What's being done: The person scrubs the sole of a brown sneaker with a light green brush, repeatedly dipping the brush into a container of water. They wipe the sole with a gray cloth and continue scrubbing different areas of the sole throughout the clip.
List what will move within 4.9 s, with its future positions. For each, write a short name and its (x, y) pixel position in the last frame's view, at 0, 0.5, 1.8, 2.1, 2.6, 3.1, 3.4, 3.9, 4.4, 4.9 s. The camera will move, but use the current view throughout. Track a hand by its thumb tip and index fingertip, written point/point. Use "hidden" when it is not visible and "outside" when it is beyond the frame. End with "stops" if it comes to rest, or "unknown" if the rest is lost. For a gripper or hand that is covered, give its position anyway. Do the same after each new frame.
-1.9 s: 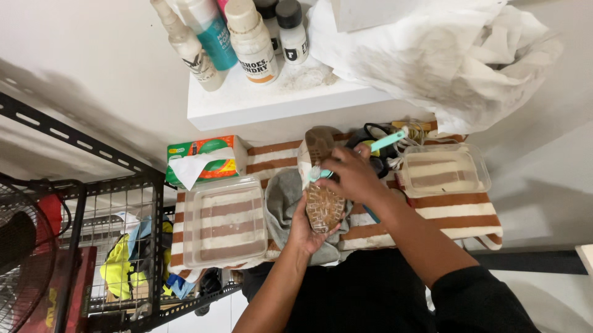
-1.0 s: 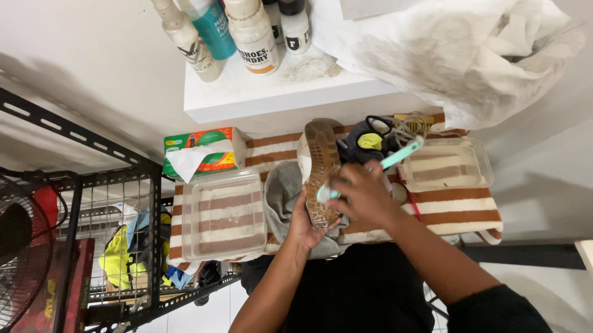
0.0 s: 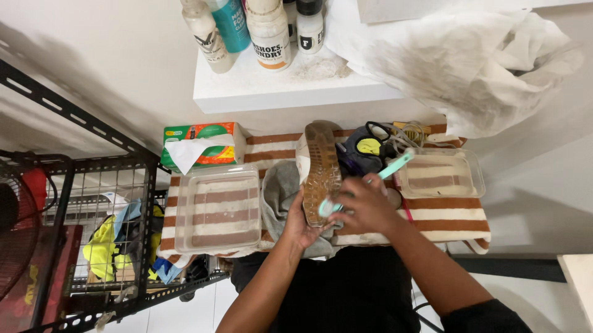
light green long-handled brush: (370, 182) (366, 187) (353, 176) (359, 197) (378, 201) (390, 189) (397, 182) (394, 179) (376, 186) (382, 182)
left hand: (303, 186)/(328, 196) (302, 188)/(326, 193) (303, 187)/(323, 194) (309, 183)/(331, 190) (311, 175)/(338, 182) (310, 176)/(334, 178) (308, 171)/(335, 176) (308, 173)/(335, 177) (316, 175)/(338, 180) (314, 173)/(337, 179)
right hand: (330, 223)/(339, 208) (317, 234)/(326, 218) (309, 225)/(317, 210) (317, 245)/(323, 233) (331, 235)/(340, 225) (342, 219)/(351, 209) (350, 212)/(357, 202) (346, 213)/(355, 201) (334, 228)/(344, 216) (333, 233)/(338, 223)

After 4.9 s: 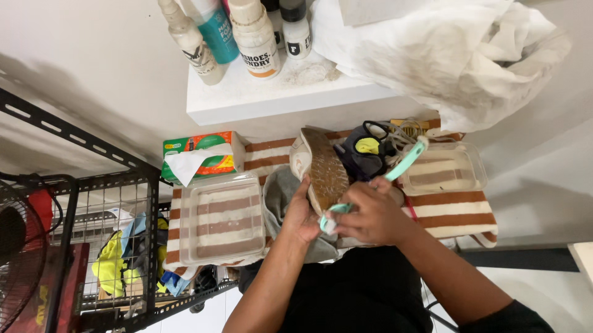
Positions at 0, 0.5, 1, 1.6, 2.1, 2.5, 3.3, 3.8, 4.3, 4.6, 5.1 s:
white sneaker with brown sole: (322, 170) (318, 167) (315, 168) (313, 167) (313, 177) (315, 184) (307, 188) (297, 191) (292, 190) (306, 192) (304, 187)
light green long-handled brush: (380, 182) (394, 181) (409, 179) (387, 190) (377, 183) (383, 169) (366, 147) (374, 177) stops
gray cloth: (279, 198) (279, 198) (279, 198) (279, 198) (279, 198) (279, 198) (279, 198) (325, 204) (338, 203) (347, 193) (336, 172)
left hand: (312, 177)/(336, 181) (306, 176)/(330, 175) (302, 181)/(325, 176) (301, 184)/(326, 177) (301, 192)/(327, 191) (301, 200)/(327, 203) (286, 204)/(317, 203) (275, 227)/(308, 207) (273, 223)/(310, 196) (285, 212)/(319, 205) (297, 203)/(316, 203)
right hand: (334, 237)/(339, 226) (340, 220)/(348, 211) (357, 204)/(363, 195) (336, 227)/(343, 219) (335, 224)/(340, 212) (341, 200)/(350, 190) (367, 162)/(377, 146) (322, 189)/(327, 172) (357, 184)/(350, 185) (373, 179)/(367, 180) (312, 225)/(309, 217)

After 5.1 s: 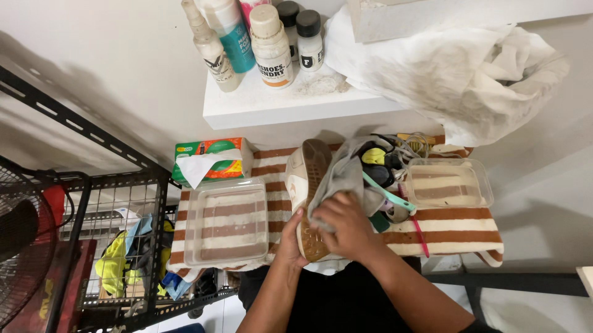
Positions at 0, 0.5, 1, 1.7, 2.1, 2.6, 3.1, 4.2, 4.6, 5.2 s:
white sneaker with brown sole: (310, 196) (314, 215) (310, 187) (299, 189) (299, 197) (294, 186) (302, 196) (293, 187) (293, 187) (297, 189)
gray cloth: (344, 180) (313, 176) (325, 213) (333, 203) (322, 179) (316, 189) (374, 203) (331, 218) (327, 194) (350, 205)
left hand: (302, 211)/(322, 213) (304, 214)/(325, 214) (303, 218)/(318, 220) (295, 214)/(315, 207) (314, 208)/(327, 205) (300, 209)/(315, 202) (281, 197)/(311, 195) (298, 200)/(318, 196) (302, 198)/(312, 197) (277, 210)/(309, 194)
right hand: (317, 233)/(314, 224) (319, 197)/(324, 199) (353, 222)/(354, 224) (321, 257)/(310, 241) (309, 235)/(302, 221) (317, 239)/(309, 228) (419, 215)/(406, 196) (324, 268)/(311, 259) (311, 241)/(317, 240) (334, 214)/(331, 223)

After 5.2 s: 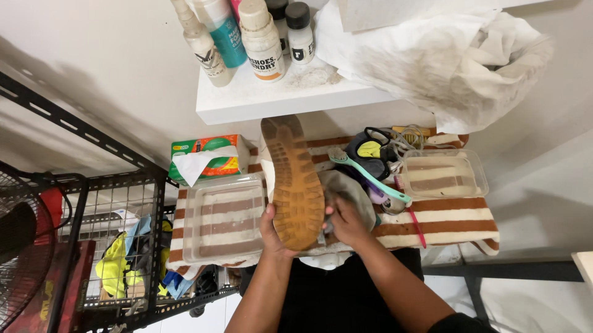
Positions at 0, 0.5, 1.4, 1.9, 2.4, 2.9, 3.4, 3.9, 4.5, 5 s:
white sneaker with brown sole: (293, 183) (298, 188) (311, 223) (309, 223) (313, 210) (317, 209) (319, 211) (319, 210) (318, 205) (324, 204)
light green long-handled brush: (370, 179) (370, 179) (370, 179) (370, 179) (365, 176) (372, 179) (367, 175) (370, 154) (459, 187) (457, 197)
gray cloth: (347, 199) (350, 212) stops
purple toothbrush: hidden hidden hidden hidden hidden (364, 165) (356, 170) (361, 174) (364, 194) (364, 194)
left hand: (273, 204)/(305, 188) (293, 216)/(311, 190) (290, 261)/(247, 206) (296, 260)/(270, 223) (312, 249)/(277, 224) (318, 245)/(285, 221) (322, 251)/(292, 230) (318, 249)/(290, 222) (318, 245)/(288, 215) (326, 244)/(296, 215)
right hand: (331, 208)/(328, 216) (353, 213)/(338, 204) (354, 259)/(343, 196) (370, 191)/(367, 166) (375, 191)/(369, 179) (383, 182)/(379, 171) (375, 188)/(364, 177) (382, 179)/(375, 163) (473, 201)/(467, 195) (475, 214)/(467, 207)

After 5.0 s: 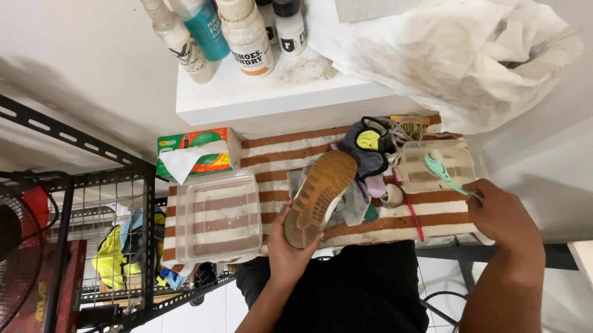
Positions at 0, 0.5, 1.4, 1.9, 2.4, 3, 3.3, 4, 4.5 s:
light green long-handled brush: (458, 188) (455, 185) (479, 183) (380, 165) (379, 164) (383, 162) (378, 167) (371, 174) (357, 191)
left hand: (322, 239)/(290, 211) (325, 236)/(294, 209) (330, 232)/(298, 202) stops
right hand: (476, 204)/(467, 196) (473, 198)/(467, 195) (447, 172)/(452, 175) (341, 194)/(341, 184) (344, 196)/(348, 191) (335, 192)/(348, 184) (332, 203)/(344, 194) (336, 211)/(344, 204) (321, 240)/(332, 229)

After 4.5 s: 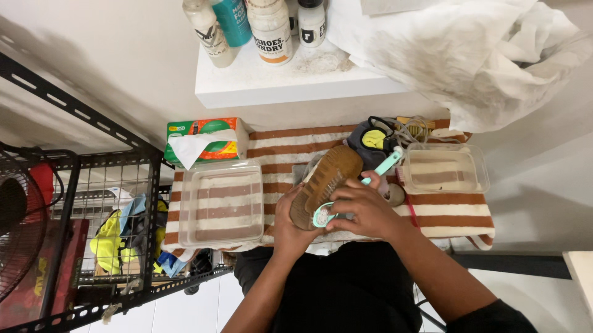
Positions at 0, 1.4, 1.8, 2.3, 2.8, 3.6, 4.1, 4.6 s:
light green long-handled brush: (362, 184) (382, 171) (370, 176) (375, 175) (401, 154) (389, 175) (380, 179) (366, 187)
right hand: (323, 231)/(333, 222) (341, 204)/(346, 197) (334, 214)/(340, 206) (331, 209)/(340, 203) (353, 172)/(362, 166) (342, 200)/(351, 196) (338, 203)/(344, 197) (328, 223)/(336, 218)

